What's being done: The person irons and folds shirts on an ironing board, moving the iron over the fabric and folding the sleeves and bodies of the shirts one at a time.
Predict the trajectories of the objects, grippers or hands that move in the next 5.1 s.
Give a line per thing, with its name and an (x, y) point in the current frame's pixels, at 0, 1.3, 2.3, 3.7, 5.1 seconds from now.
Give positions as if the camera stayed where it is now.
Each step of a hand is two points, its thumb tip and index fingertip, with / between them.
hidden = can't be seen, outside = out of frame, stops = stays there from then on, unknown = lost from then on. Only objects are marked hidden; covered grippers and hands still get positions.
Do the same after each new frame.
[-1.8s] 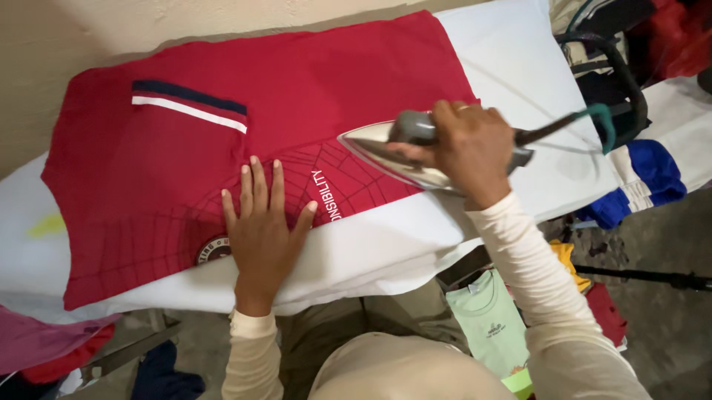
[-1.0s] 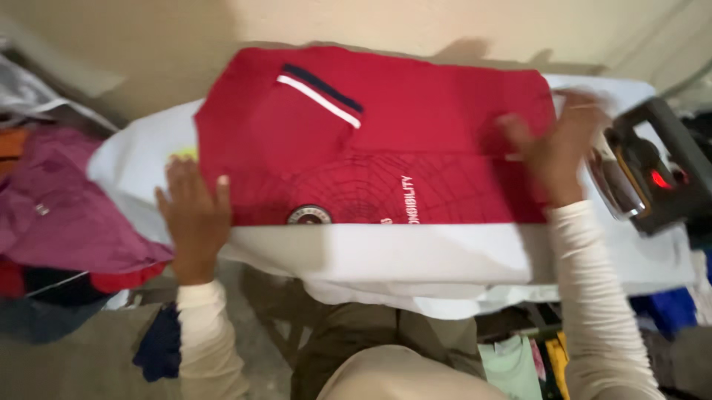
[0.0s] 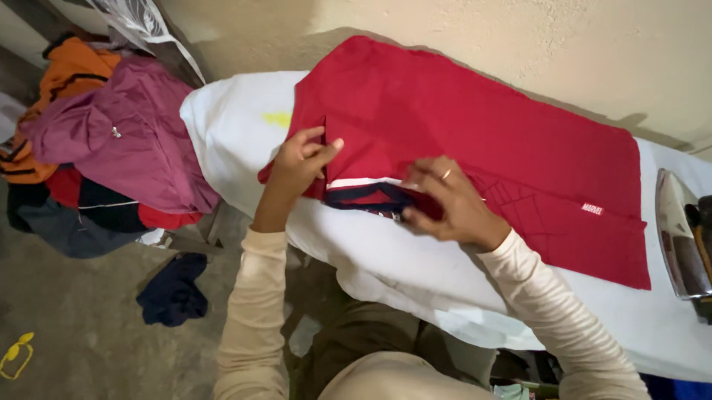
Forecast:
red spiderweb-print T-shirt: (456, 167) (447, 161) (470, 178) (457, 181) (454, 182)
left hand: (330, 138)/(328, 132) (363, 41)/(342, 56) (377, 77)/(337, 88) (316, 92)/(301, 70) (351, 135)/(348, 101)
right hand: (406, 209)/(404, 185) (589, 104)/(602, 120) (656, 230)/(644, 216) (625, 245)/(621, 230) (342, 234)/(352, 209)

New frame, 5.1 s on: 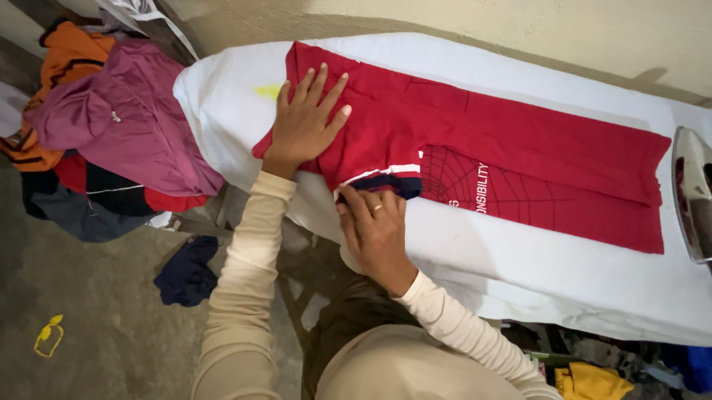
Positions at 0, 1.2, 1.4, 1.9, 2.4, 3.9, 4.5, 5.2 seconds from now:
grey clothes iron with green cord: (695, 194) (695, 194) (695, 194) (695, 194) (695, 194) hidden (388, 98) (372, 65)
red spiderweb-print T-shirt: (456, 156) (455, 151) (453, 154) (453, 157) (453, 153) (446, 156) (438, 146) (437, 143)
left hand: (348, 110)/(344, 74) (351, 112)/(342, 73) (364, 151)/(340, 110) (339, 226)/(346, 204) (361, 189)/(349, 190) (315, 112)/(298, 94) (299, 109)/(283, 106) (298, 110)/(285, 108)
right hand: (342, 213)/(350, 186) (413, 179)/(410, 164) (409, 192)/(414, 168) (423, 192)/(417, 173) (415, 157)/(411, 149) unknown

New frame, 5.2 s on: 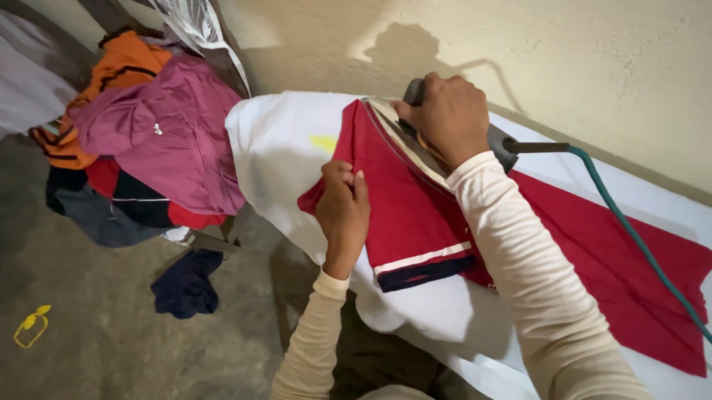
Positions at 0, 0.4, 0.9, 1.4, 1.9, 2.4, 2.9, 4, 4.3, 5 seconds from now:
grey clothes iron with green cord: (439, 142) (452, 149) (493, 215) (577, 242) (552, 210) (520, 188) (677, 263) (643, 304) (650, 303) outside
left hand: (361, 172)/(349, 168) (362, 174)/(350, 170) (362, 173)/(348, 171) (429, 176)/(416, 139) (390, 171)/(385, 129) (369, 145)/(355, 114) (414, 167)/(387, 128) (465, 243)/(471, 235) (476, 206)/(474, 200) (492, 234)/(496, 180)
right hand: (393, 108)/(430, 102) (395, 119)/(431, 111) (424, 178)/(458, 161) (492, 192)/(533, 186) (466, 184)/(504, 160) (421, 150)/(455, 131) (583, 218)/(628, 206) (515, 238)/(544, 229) (500, 229)/(538, 220) (671, 291)/(711, 290)

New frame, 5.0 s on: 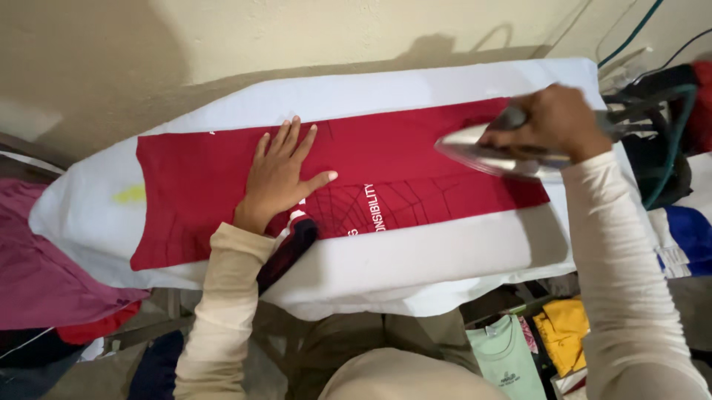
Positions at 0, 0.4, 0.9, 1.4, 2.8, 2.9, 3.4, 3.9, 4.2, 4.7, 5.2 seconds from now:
grey clothes iron with green cord: (521, 142) (462, 123) (468, 149) (486, 106) (504, 113) (525, 116) (467, 173) (383, 118) (379, 160) (323, 143) (527, 123)
left hand: (334, 177)/(313, 128) (337, 180)/(313, 127) (337, 183)/(313, 130) (339, 182)/(314, 129) (338, 179)/(302, 125) (338, 180)/(302, 125) (338, 182)/(301, 126) (320, 175)/(267, 121) (226, 156)/(180, 132) (212, 159)/(176, 135) (209, 159)/(176, 137)
right hand: (487, 135)/(515, 115) (420, 118)/(454, 98) (426, 150)/(451, 127) (441, 88)/(477, 66) (461, 93)/(494, 76) (482, 95)/(516, 77) (422, 174)/(455, 150) (336, 97)/(370, 82) (336, 157)/(363, 137) (279, 138)/(309, 113) (485, 94)/(520, 91)

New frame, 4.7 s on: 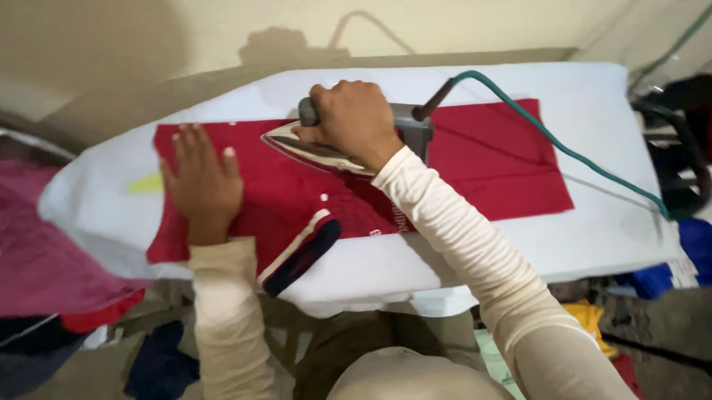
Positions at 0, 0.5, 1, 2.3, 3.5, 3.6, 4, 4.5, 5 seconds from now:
grey clothes iron with green cord: (347, 139) (549, 127) (531, 173) (522, 170) (520, 152) (520, 145) (342, 162) (230, 178) (234, 179)
red spiderweb-print T-shirt: (356, 178) (356, 178) (356, 178) (354, 170) (350, 170) (350, 165) (354, 163) (347, 169) (359, 170)
left hand: (229, 150)/(194, 124) (226, 150)/(193, 126) (214, 230)/(214, 200) (204, 143)/(203, 142) (180, 185)/(171, 186) (183, 189)/(176, 193) (205, 199)/(188, 211) (191, 220)/(160, 229) (195, 211)/(162, 217)
right hand: (300, 132)/(332, 107) (508, 96)/(542, 95) (486, 164)/(515, 138) (302, 127)/(306, 111) (506, 110)/(541, 104) (508, 113)/(543, 115) (337, 137)/(376, 116) (214, 176)/(257, 144) (206, 174)/(252, 142)

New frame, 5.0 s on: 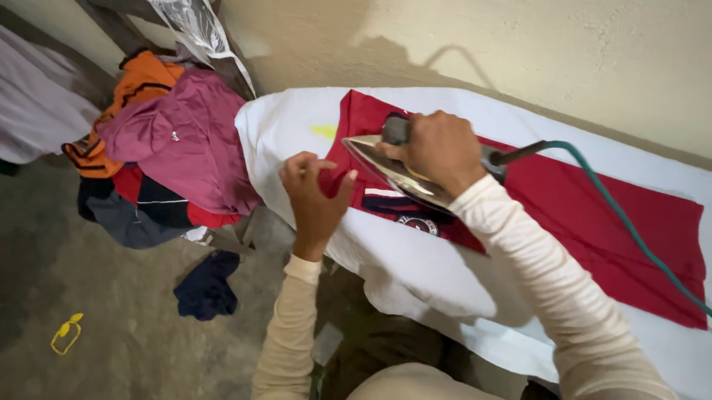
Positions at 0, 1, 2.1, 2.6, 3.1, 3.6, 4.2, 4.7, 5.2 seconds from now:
grey clothes iron with green cord: (421, 164) (413, 143) (699, 261) (622, 241) (542, 207) (571, 227) outside outside outside
red spiderweb-print T-shirt: (501, 206) (501, 214) (478, 207) (478, 207) (478, 207) (478, 207) (478, 207) (470, 196) (377, 163)
left hand: (352, 174)/(329, 168) (368, 181)/(352, 172) (426, 185)/(421, 149) (371, 171)/(365, 149) (380, 162)/(377, 141) (405, 180)/(389, 141) (587, 305)/(616, 247) (630, 199)/(601, 217) (324, 168)/(343, 152)
right hand: (377, 150)/(423, 140) (370, 118)/(408, 113) (663, 235)/outside (566, 213)/(602, 210) (485, 187)/(528, 178) (517, 209)/(565, 207) outside outside (486, 177)/(505, 163)

